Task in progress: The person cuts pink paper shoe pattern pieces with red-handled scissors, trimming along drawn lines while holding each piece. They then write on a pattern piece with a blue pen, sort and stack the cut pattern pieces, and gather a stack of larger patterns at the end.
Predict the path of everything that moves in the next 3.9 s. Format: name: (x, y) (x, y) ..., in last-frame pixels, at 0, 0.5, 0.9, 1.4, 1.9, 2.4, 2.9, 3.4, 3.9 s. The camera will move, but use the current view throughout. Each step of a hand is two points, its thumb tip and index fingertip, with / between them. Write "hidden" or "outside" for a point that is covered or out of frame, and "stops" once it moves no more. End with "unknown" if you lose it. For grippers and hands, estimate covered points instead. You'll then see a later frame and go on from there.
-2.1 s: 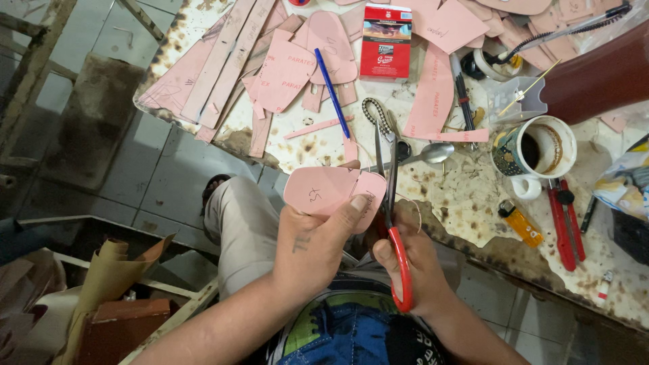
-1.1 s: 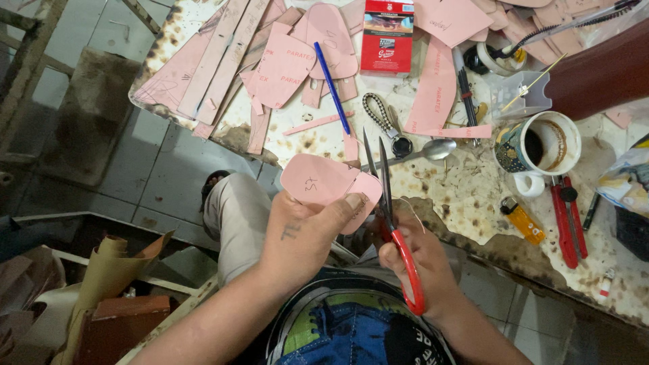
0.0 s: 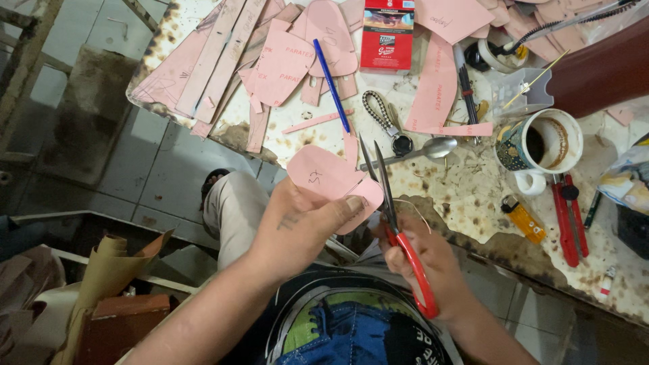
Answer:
pink paper shoe pattern piece: (334, 185) (333, 181) (336, 182) (334, 180) (334, 180) (338, 184) (338, 185) (339, 187) (350, 196)
left hand: (356, 201)/(363, 179) (354, 195)/(357, 176) (355, 199)/(357, 178) (352, 201)/(355, 179) (351, 201)/(357, 182) (354, 203)/(359, 180) (354, 205)/(358, 183) (349, 194)/(360, 180) (357, 204)/(368, 193)
right hand: (393, 246)/(377, 236) (386, 253)/(377, 243) (384, 253)/(378, 242) (388, 259)/(383, 246) (387, 261)/(385, 251) (390, 261)/(383, 245) (390, 264)/(389, 250) (392, 256)/(385, 244) (384, 258)/(387, 255)

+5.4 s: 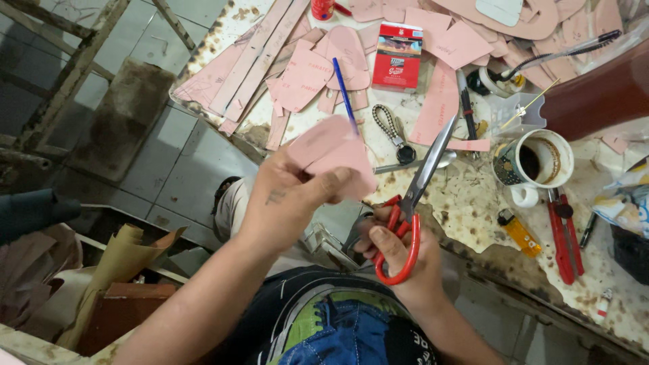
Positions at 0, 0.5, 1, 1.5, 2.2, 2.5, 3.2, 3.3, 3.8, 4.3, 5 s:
pink paper shoe pattern piece: (333, 157) (231, 79) (200, 67) (363, 139) (354, 199) (354, 219) (357, 223) stops
red-handled scissors: (408, 207) (432, 144) (445, 131) (430, 146) (406, 199) (406, 221) (409, 231) stops
left hand: (342, 175)/(342, 137) (226, 94)/(219, 90) (203, 89)/(199, 92) (344, 144)/(350, 147) (349, 186)/(359, 171) (356, 206)/(368, 181) (359, 211)/(371, 193) (360, 212)/(372, 194) (362, 213)/(377, 196) stops
right hand: (380, 228)/(378, 213) (404, 168)/(413, 159) (415, 153)/(422, 144) (393, 175)/(394, 160) (413, 246)/(396, 191) (411, 258)/(380, 214) (406, 267)/(388, 232) (411, 272)/(389, 230) (414, 272)/(395, 234) (407, 271)/(392, 233) (414, 275)/(389, 233)

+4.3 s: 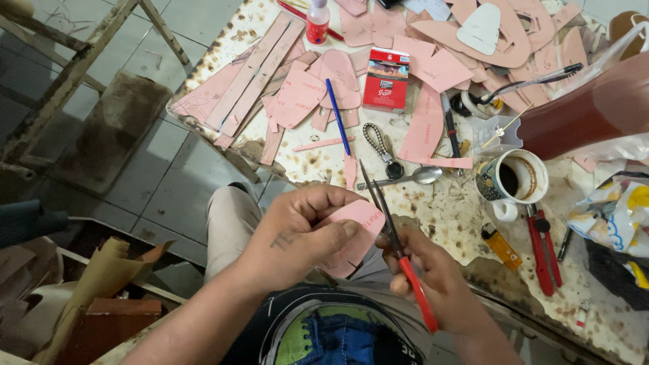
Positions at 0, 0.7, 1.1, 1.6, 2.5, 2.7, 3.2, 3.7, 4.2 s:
pink paper shoe pattern piece: (350, 237) (348, 239) (347, 241) (343, 242) (339, 245) (338, 244) (338, 246) (337, 244) (378, 195)
red-handled scissors: (396, 244) (397, 247) (397, 247) (395, 247) (394, 250) (394, 251) (394, 252) (391, 250) (454, 201)
left hand: (351, 228)/(366, 211) (352, 230)/(366, 214) (352, 231)/(365, 214) (348, 231)/(363, 220) (343, 233)/(358, 220) (342, 233)/(358, 222) (341, 234)/(355, 223) (346, 230)/(356, 221) (355, 237)/(339, 176)
right hand: (394, 282)/(380, 245) (401, 285)/(377, 245) (400, 283)/(382, 252) (400, 283)/(381, 254) (396, 286)/(392, 264) (399, 289)/(384, 263) (395, 288)/(384, 263) (396, 279)/(384, 261) (400, 233)/(398, 213)

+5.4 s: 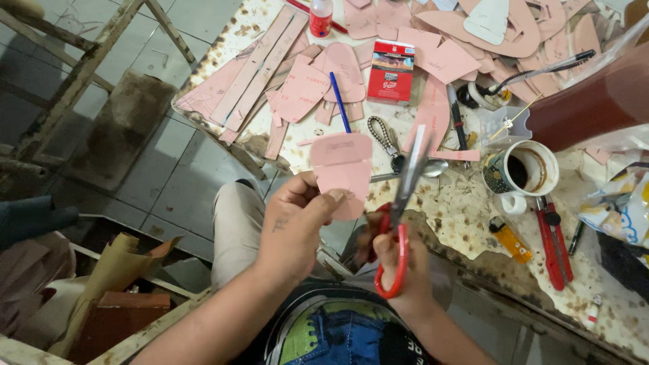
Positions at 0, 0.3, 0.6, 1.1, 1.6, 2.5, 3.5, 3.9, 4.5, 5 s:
pink paper shoe pattern piece: (341, 174) (381, 210) (396, 193) (370, 235) (339, 166) (350, 179) (352, 192) (354, 194) (364, 208) (365, 205)
red-handled scissors: (396, 213) (462, 187) (490, 179) (435, 177) (390, 212) (377, 226) (374, 228) (378, 227) (388, 224) (406, 211)
left hand: (337, 194)/(340, 183) (356, 222)/(368, 210) (366, 267)/(367, 258) (362, 223)/(371, 199) (334, 184)/(341, 173) (345, 197)/(354, 200) (339, 190)/(333, 180) (343, 190)/(337, 184) (351, 198)/(354, 187) (349, 202)/(350, 194)
right hand: (379, 239)/(366, 222) (413, 207)/(426, 184) (430, 193)/(451, 174) (396, 215)/(407, 193) (383, 244)/(367, 222) (372, 256)/(366, 243) (370, 260)/(363, 239) (390, 263)/(360, 249) (404, 252)/(368, 250) (399, 247)/(382, 232)

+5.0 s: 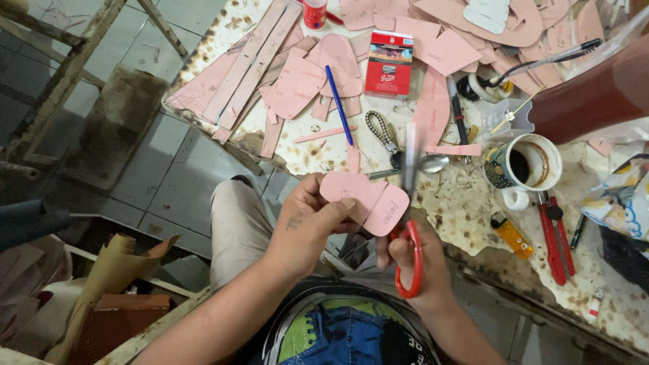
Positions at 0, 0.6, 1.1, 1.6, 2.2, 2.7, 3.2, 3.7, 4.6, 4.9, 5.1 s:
pink paper shoe pattern piece: (364, 202) (310, 148) (324, 157) (332, 170) (335, 171) (336, 171) (336, 172) (336, 172) (334, 170) (313, 141) (334, 157)
red-handled scissors: (406, 208) (446, 178) (442, 171) (432, 162) stops
blue pen: (340, 105) (340, 105) (340, 105) (336, 96) (350, 94) (370, 134) (372, 136) (372, 134) (404, 123) (408, 136) (392, 143)
left hand: (347, 199)/(348, 191) (292, 164)/(302, 165) (292, 162)/(304, 151) (309, 146)/(307, 119) (344, 206)/(330, 176) (344, 204)/(329, 174) (345, 204)/(330, 174) (340, 202)/(329, 174) (336, 202)/(327, 178) (286, 152)/(294, 144) (306, 159)/(311, 152)
right hand: (398, 244)/(381, 229) (435, 202)/(468, 189) (448, 184)/(471, 174) (345, 131)/(359, 113) (349, 128)/(347, 126) (340, 156)/(342, 149) (344, 158)/(346, 151) (342, 154)/(343, 149) (373, 129)/(369, 119) (380, 130)/(376, 115) (361, 156)/(368, 121)

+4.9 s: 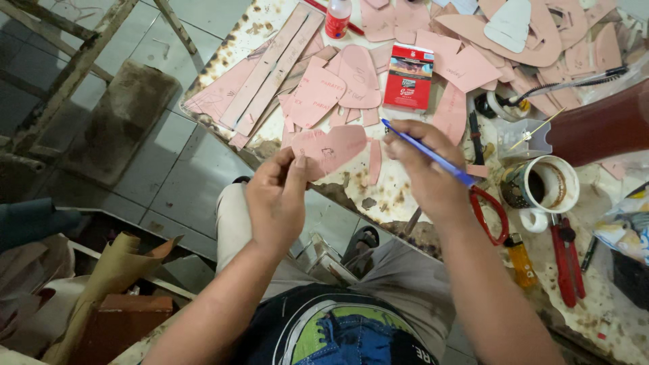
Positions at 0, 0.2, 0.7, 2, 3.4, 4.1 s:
pink paper shoe pattern piece: (328, 151) (348, 168) (348, 174) stops
blue pen: (429, 153) (412, 160) (392, 158) (395, 157) (397, 160) (394, 163)
left hand: (300, 161)/(308, 153) (319, 168)/(323, 161) (332, 170)/(326, 164) (333, 171)/(327, 154) stops
right hand: (395, 144)/(393, 128) (375, 169)/(384, 133) (362, 170)/(358, 158) (365, 174)/(364, 168) (364, 174)/(366, 168) (361, 179)/(361, 172)

